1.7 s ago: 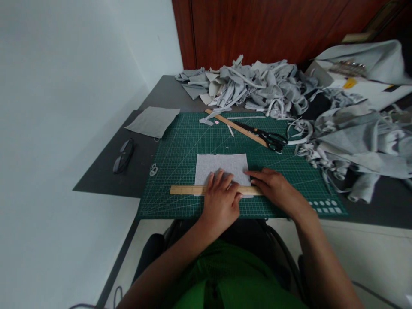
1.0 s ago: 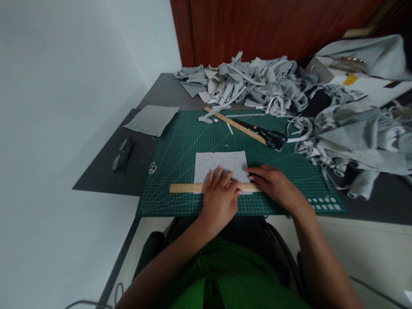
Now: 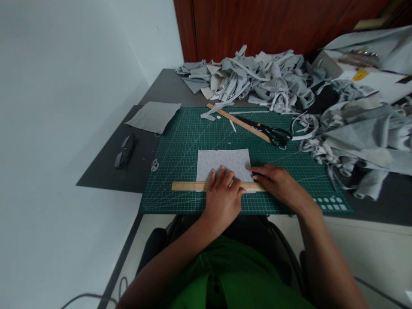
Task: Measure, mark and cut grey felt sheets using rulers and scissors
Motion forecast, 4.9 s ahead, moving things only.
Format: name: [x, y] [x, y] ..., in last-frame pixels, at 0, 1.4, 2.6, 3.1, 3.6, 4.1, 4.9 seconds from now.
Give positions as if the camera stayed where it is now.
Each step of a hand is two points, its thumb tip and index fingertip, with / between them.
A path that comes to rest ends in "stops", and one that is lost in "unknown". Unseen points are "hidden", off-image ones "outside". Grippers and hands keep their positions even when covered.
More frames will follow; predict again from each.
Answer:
left hand: [243, 190]/[243, 187] [245, 191]/[242, 189] [242, 189]/[240, 189] [242, 190]/[241, 189] [236, 187]/[240, 189] [233, 188]/[236, 189] [231, 189]/[236, 191]
right hand: [257, 176]/[246, 170] [256, 178]/[247, 172] [260, 182]/[252, 184] [260, 182]/[252, 184] [259, 181]/[252, 180] [267, 116]/[262, 119] [251, 134]/[253, 136]

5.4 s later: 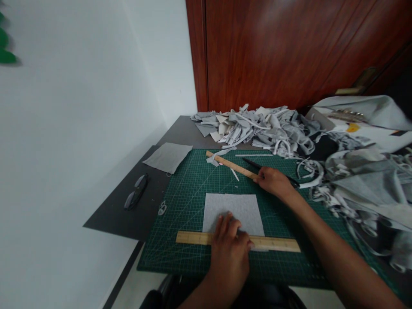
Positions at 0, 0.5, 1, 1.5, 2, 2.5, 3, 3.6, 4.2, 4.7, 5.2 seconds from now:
tan wooden ruler: [238, 168] [247, 165] [272, 158] [263, 147] [221, 201] [224, 204] [225, 204] [226, 203] [227, 204] [226, 202] [226, 198]
left hand: [244, 243]/[249, 245] [244, 243]/[249, 245] [246, 244]/[250, 246] [247, 244]/[250, 245] [249, 245]/[250, 245] [247, 245]/[249, 244] [248, 244]/[249, 250] [234, 242]/[251, 243] [233, 236]/[236, 204] [233, 238]/[237, 208] [249, 240]/[237, 204]
right hand: [255, 179]/[259, 179] [263, 170]/[266, 173] [289, 161]/[298, 168] [281, 157]/[288, 172] [241, 196]/[254, 202] [238, 204]/[246, 205] [238, 205]/[244, 204] [253, 242]/[257, 231] [253, 246]/[252, 233] [252, 244]/[251, 232] [253, 241]/[252, 232]

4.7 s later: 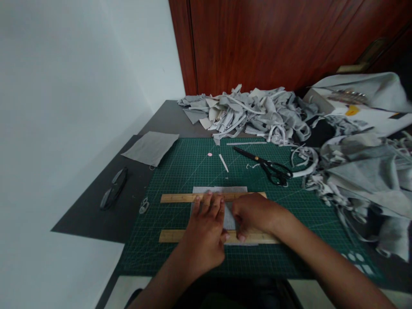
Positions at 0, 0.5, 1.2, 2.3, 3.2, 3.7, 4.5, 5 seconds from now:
left hand: [221, 235]/[226, 202] [238, 235]/[226, 198] [240, 236]/[226, 198] [244, 240]/[227, 198] [243, 241]/[227, 197] [241, 236]/[228, 197] stops

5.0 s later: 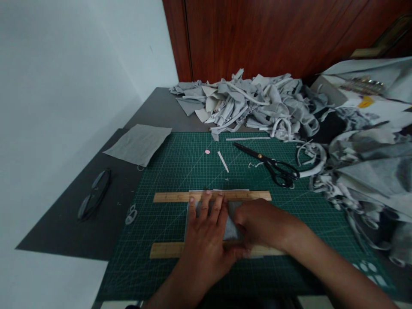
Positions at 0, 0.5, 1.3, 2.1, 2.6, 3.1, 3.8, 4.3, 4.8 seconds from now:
left hand: [245, 247]/[228, 201] [247, 249]/[228, 201] [249, 253]/[228, 204] [250, 256]/[228, 204] [249, 254]/[228, 203] [248, 252]/[228, 202] [249, 256]/[227, 203] [244, 249]/[227, 202] [247, 252]/[236, 213]
right hand: [245, 249]/[244, 236] [246, 247]/[245, 237] [246, 242]/[247, 242] [245, 244]/[247, 241] [246, 249]/[245, 239] [246, 249]/[246, 236] [246, 251]/[248, 240] [233, 207]/[226, 194] [215, 260]/[203, 234]

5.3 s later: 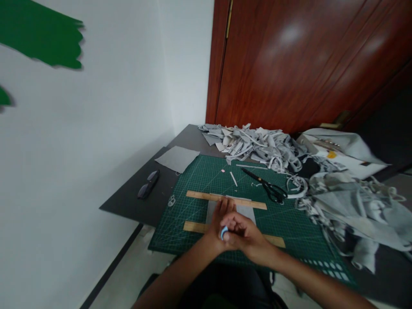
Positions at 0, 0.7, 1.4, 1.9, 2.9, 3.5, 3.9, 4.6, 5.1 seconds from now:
light blue tailor's chalk: [224, 233] [213, 191] [211, 191] [212, 192] [236, 194] [213, 192] [215, 192] [242, 195] [257, 193]
left hand: [242, 226]/[240, 206] [253, 250]/[234, 204] stops
right hand: [223, 236]/[221, 228] [216, 190]/[213, 192] [213, 190]/[210, 193] [215, 193]/[215, 197] [239, 195]/[237, 198] [216, 191]/[214, 194] [219, 191]/[216, 194] [245, 196]/[244, 200] [260, 193]/[257, 197]

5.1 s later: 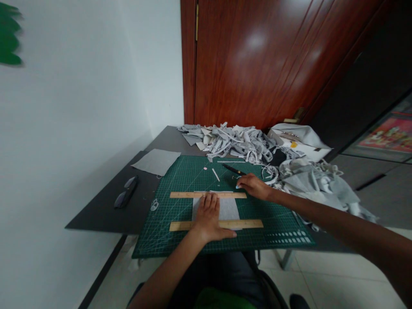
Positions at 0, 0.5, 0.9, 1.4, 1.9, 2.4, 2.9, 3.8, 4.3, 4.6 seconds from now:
pale wooden ruler: [216, 225] [216, 225] [216, 225] [216, 225] [216, 225] [216, 225] [216, 225] [220, 228] [222, 219] [211, 204]
tan wooden ruler: [209, 195] [209, 195] [209, 195] [209, 195] [209, 195] [212, 196] [212, 194] [247, 165] stops
light blue tailor's chalk: [238, 186] [230, 180] [233, 179] stops
right hand: [240, 186]/[238, 190] [228, 179]/[230, 181] [230, 177]/[232, 179] [233, 178]/[231, 176] [236, 180]/[234, 182] [235, 205]/[235, 196] [238, 196]/[241, 195] [258, 173]/[260, 177] [238, 180]/[239, 181] [231, 209]/[229, 207]

